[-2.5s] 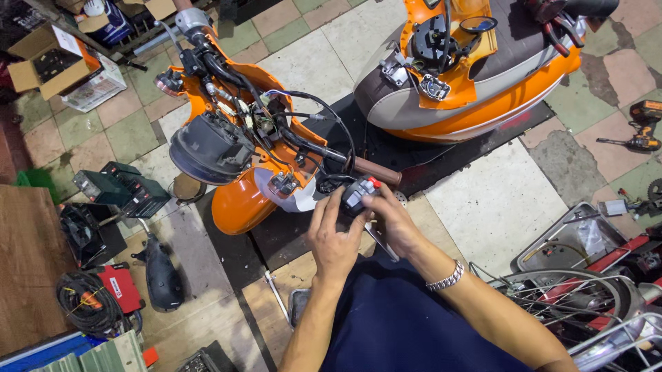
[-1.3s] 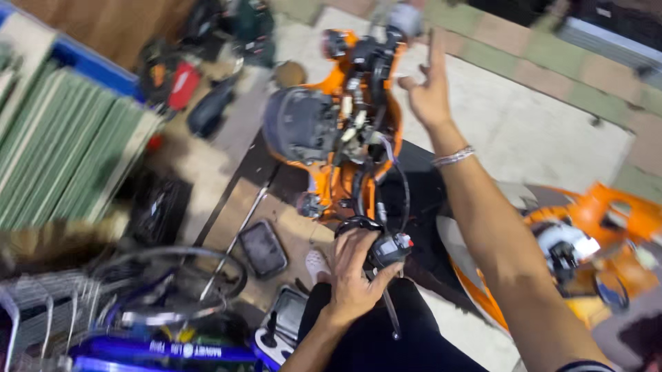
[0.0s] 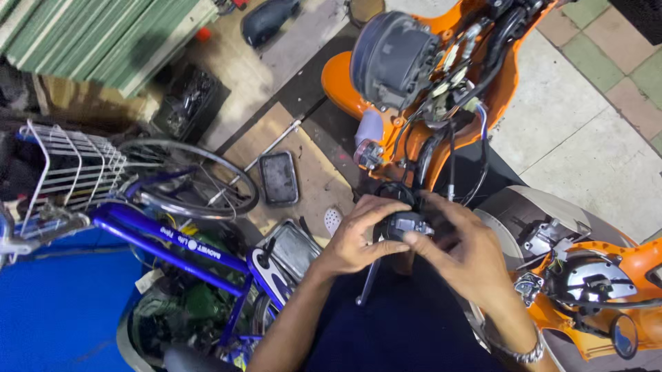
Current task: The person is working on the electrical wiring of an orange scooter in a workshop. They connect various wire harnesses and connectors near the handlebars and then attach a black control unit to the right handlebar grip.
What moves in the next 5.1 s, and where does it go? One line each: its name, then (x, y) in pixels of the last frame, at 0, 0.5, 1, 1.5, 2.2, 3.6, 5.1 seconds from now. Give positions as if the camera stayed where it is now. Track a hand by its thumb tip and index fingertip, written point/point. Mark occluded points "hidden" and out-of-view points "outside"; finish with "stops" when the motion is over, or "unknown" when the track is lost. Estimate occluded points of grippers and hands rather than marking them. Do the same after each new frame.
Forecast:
black switch control unit with brake lever: (401, 225) (391, 225) (396, 226) (399, 225) (378, 211) (378, 207) (387, 216)
orange scooter handlebar assembly with headlight: (440, 88) (440, 88) (438, 86) (427, 80) (432, 90) (438, 86) (456, 85)
left hand: (404, 250)/(404, 208) (379, 218)/(388, 205) (415, 231)/(401, 210) (431, 225)/(383, 208) (403, 214)/(336, 201) (402, 208)/(334, 191) (419, 234)/(349, 200)
right hand: (408, 237)/(424, 196) (388, 248)/(399, 206) (408, 249)/(412, 220) (550, 1)/outside (559, 53)/(529, 39) (574, 52)/(543, 36) (355, 177)/(360, 168)

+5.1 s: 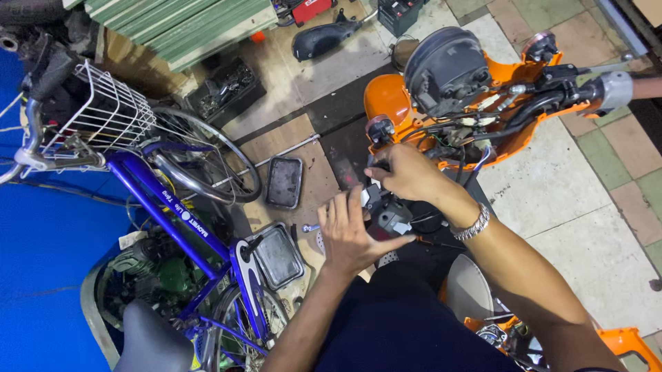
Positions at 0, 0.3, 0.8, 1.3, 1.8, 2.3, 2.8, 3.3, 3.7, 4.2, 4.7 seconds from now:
black switch control unit with brake lever: (388, 215) (391, 213) (392, 203) (395, 204) (395, 205) (394, 210) (398, 211) (398, 206) (381, 203) (376, 214) (381, 218)
orange scooter handlebar assembly with headlight: (481, 109) (481, 109) (481, 109) (469, 118) (462, 120) stops
left hand: (412, 237)/(359, 187) (415, 229)/(366, 181) (412, 220)/(362, 172) (414, 226)/(365, 177) (416, 226)/(366, 177) (413, 226)/(365, 177) (391, 225)/(367, 178) (394, 229)/(367, 175) (354, 216)/(353, 188) (346, 214)/(353, 192) (352, 213)/(359, 189)
right hand: (369, 174)/(375, 168) (365, 166)/(371, 153) (594, 135)/(576, 125) (598, 122)/(562, 101) (599, 122)/(562, 102) (549, 168)/(562, 159) (390, 231)/(413, 195) (390, 228)/(414, 195) (378, 222)/(404, 197) (363, 228)/(400, 224) (401, 236)/(405, 221)

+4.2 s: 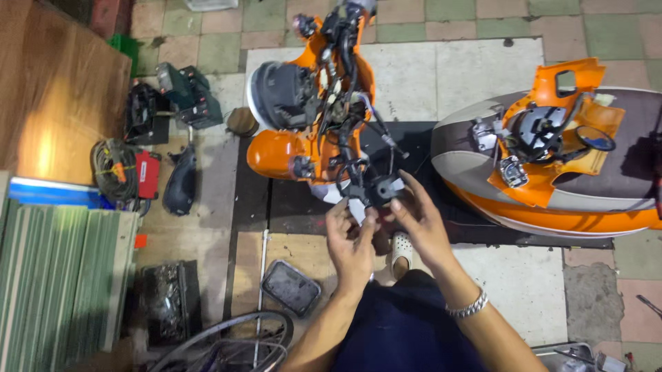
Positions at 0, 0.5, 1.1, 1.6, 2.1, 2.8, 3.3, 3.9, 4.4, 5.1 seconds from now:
black switch control unit with brake lever: (383, 190) (388, 187) (390, 187) (390, 184) (390, 186) (389, 187) (386, 190) (386, 190) (402, 175) (400, 194)
orange scooter handlebar assembly with headlight: (321, 101) (321, 101) (321, 101) (321, 101) (321, 101) (321, 101) (321, 101) (298, 105) (312, 105) (328, 100)
left hand: (372, 215)/(353, 201) (373, 211)/(353, 195) (378, 213)/(362, 199) (377, 208)/(358, 194) (378, 210)/(358, 195) (376, 211)/(356, 196) (382, 211)/(351, 191) (394, 194)/(361, 180) (410, 176)/(370, 169) (414, 196)/(372, 189)
right hand: (391, 206)/(399, 174) (412, 177)/(399, 168) (407, 177)/(398, 172) (410, 170)/(397, 170) (412, 167)/(394, 170) (396, 180)/(395, 170) (406, 177)/(388, 173) (412, 140)/(401, 148) (343, 82)/(340, 94) (413, 111)/(413, 113)

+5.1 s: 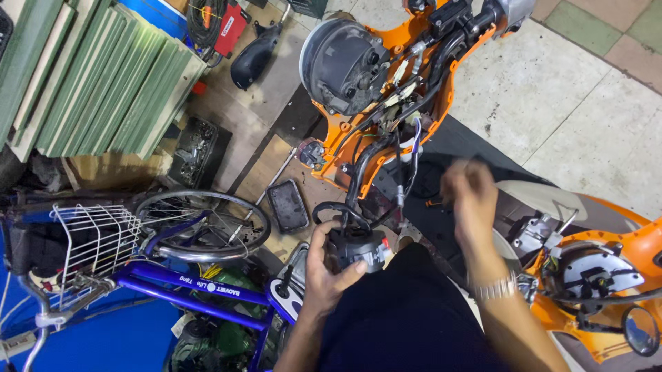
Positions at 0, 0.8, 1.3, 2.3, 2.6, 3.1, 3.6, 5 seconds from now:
black switch control unit with brake lever: (359, 250) (316, 278) (288, 261) (333, 272) (329, 262) (359, 258) (374, 269) (391, 273)
left hand: (364, 264)/(345, 224) (284, 264)/(317, 247) (304, 214)/(328, 229) (334, 239)/(351, 250) (318, 227)/(346, 247) (331, 238)/(343, 241) (335, 281)/(353, 239) (357, 295)/(373, 245)
right hand: (453, 172)/(453, 172) (305, 297)/(329, 271) (276, 340)/(296, 293) (381, 223)/(384, 214) (327, 292)/(359, 246) (356, 280)/(376, 240) (394, 289)/(385, 241) (417, 279)/(387, 255)

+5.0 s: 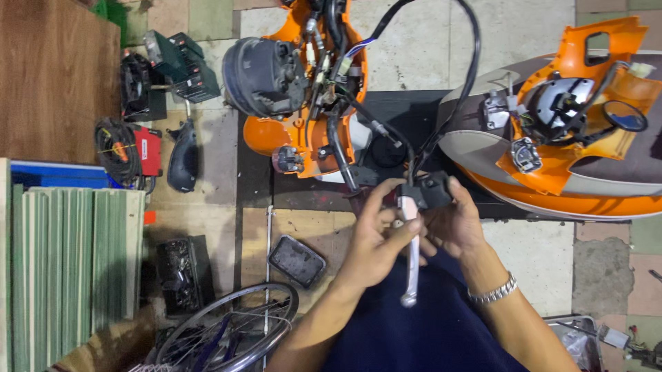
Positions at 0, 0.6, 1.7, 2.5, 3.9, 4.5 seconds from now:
black switch control unit with brake lever: (429, 192) (444, 186) (425, 174) (445, 148) (406, 175) (401, 167)
black brake cable with metal end: (381, 129) (381, 129) (352, 109) (351, 96) (367, 164) (362, 165)
left hand: (416, 224)/(398, 177) (366, 196)/(367, 170) (370, 147)/(375, 148) (381, 133)/(389, 134) (355, 163)/(373, 164) (350, 160)/(359, 156)
right hand: (454, 184)/(413, 190) (430, 193)/(417, 188) (387, 167)/(403, 164) (399, 139)/(448, 143) (369, 177)/(419, 159) (362, 185)/(407, 144)

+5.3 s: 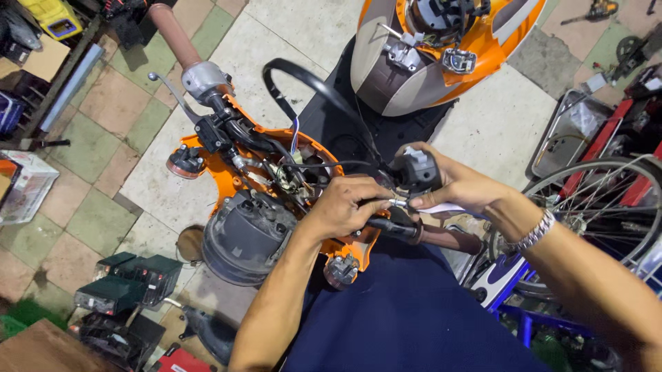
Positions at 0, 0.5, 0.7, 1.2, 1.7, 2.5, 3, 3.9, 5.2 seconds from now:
black switch control unit with brake lever: (417, 170) (409, 178) (405, 181) (412, 176) (417, 176) (429, 172) (413, 169) (406, 180) (408, 172)
left hand: (388, 203)/(393, 195) (385, 206)/(387, 196) (380, 208)/(386, 196) (377, 209)/(384, 199) (376, 208)/(381, 200) (376, 201)/(379, 192) (374, 207)/(381, 197) (372, 207)/(377, 200) (372, 205)/(376, 199)
right hand: (416, 208)/(400, 154) (406, 190)/(400, 196) (406, 191)/(397, 201) (404, 193)/(398, 185) (407, 192)/(407, 187) (416, 194)/(417, 159) (406, 194)/(398, 156) (411, 189)/(405, 199) (409, 190)/(404, 189)

